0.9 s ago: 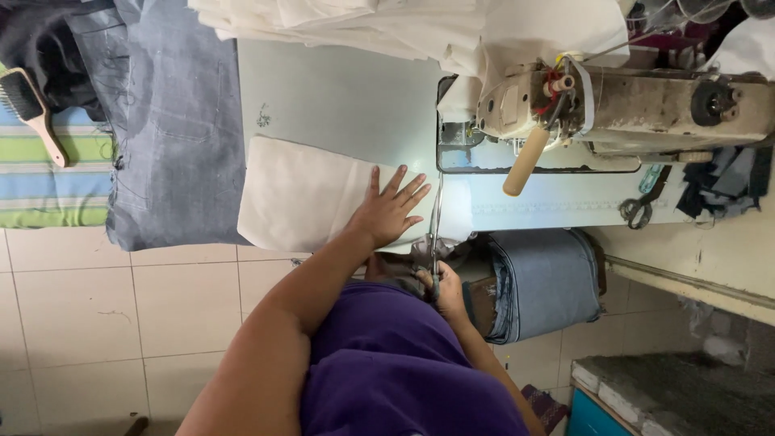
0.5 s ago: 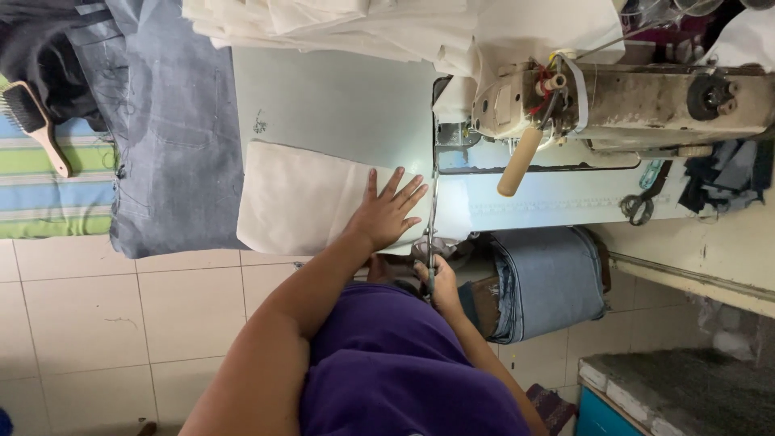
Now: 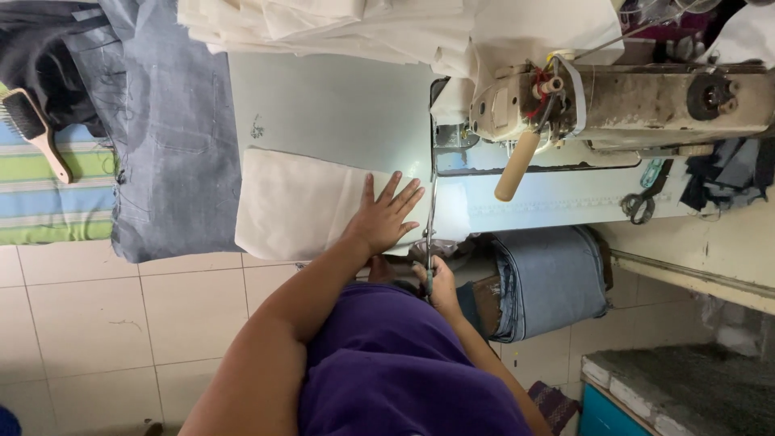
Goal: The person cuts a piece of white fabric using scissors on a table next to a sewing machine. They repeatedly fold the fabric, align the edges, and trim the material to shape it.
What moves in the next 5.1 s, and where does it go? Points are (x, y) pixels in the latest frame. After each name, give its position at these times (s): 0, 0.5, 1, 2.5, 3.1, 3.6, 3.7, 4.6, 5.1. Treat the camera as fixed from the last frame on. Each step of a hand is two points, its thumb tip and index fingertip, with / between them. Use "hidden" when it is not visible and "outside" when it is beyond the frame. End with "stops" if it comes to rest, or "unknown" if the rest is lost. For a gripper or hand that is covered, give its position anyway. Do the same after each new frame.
large metal tailor scissors: (430, 240) (495, 233) (495, 204) (561, 187) stops
folded white fabric piece: (329, 208) (328, 159) (333, 151) hidden hidden hidden hidden hidden hidden
long white fabric piece: (547, 31) (547, 31) (547, 31) (547, 31) (542, 48) (372, 148) (348, 193) (325, 210) (365, 186)
left hand: (419, 223)/(422, 191) (415, 221)/(415, 187) (298, 134)/(291, 125) (515, 8)/outside (488, 28)/(513, 2) (368, 121)/(381, 118) (364, 155)/(373, 156) (348, 154)/(347, 151) (247, 205)/(228, 199)
right hand: (411, 263)/(422, 272) (469, 240)/(485, 248) (476, 211)/(490, 219) (489, 194)/(498, 178) (493, 189)/(500, 173) (440, 206)/(451, 184) (394, 209)/(416, 180) (358, 174)/(362, 172) (466, 223)/(480, 214)

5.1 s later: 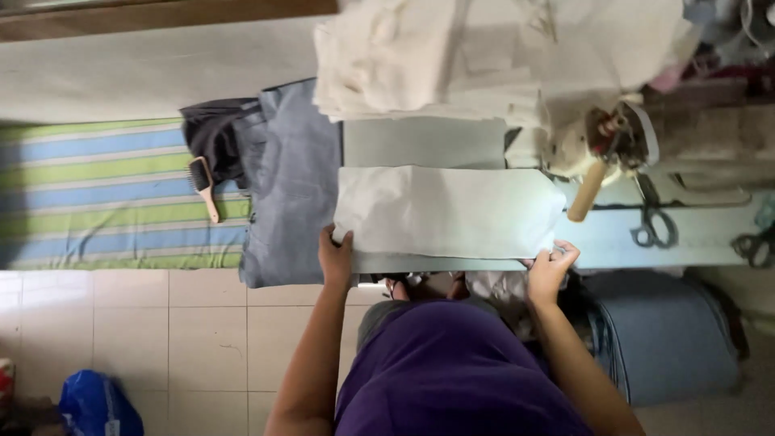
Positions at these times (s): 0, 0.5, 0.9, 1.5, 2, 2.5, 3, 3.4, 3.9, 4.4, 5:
long white fabric piece: (446, 213) (456, 225) (482, 225) (482, 225) (482, 225) (482, 225) (482, 225) (482, 225) hidden hidden hidden
long white fabric piece: (612, 42) (612, 42) (612, 42) (610, 22) (438, 176) (388, 202) (385, 201) (387, 199) (455, 214) stops
left hand: (347, 230)/(332, 225) (383, 233)/(378, 210) (417, 194)/(420, 178) (573, 1)/outside (377, 170)/(398, 163) (426, 216)/(423, 207) (415, 211)/(412, 210) (406, 194)/(400, 194) (355, 241)/(345, 235) (357, 251)/(361, 241) (353, 262)/(361, 243)
right hand: (545, 251)/(559, 242) (511, 244)/(512, 228) (578, 220)/(587, 205) (581, 217)/(591, 208) (580, 221)/(591, 208) (450, 217)/(444, 215) (435, 204)/(433, 214) (433, 208)/(437, 208) (562, 246)/(563, 230) (551, 252)/(546, 239) (546, 253)/(544, 241)

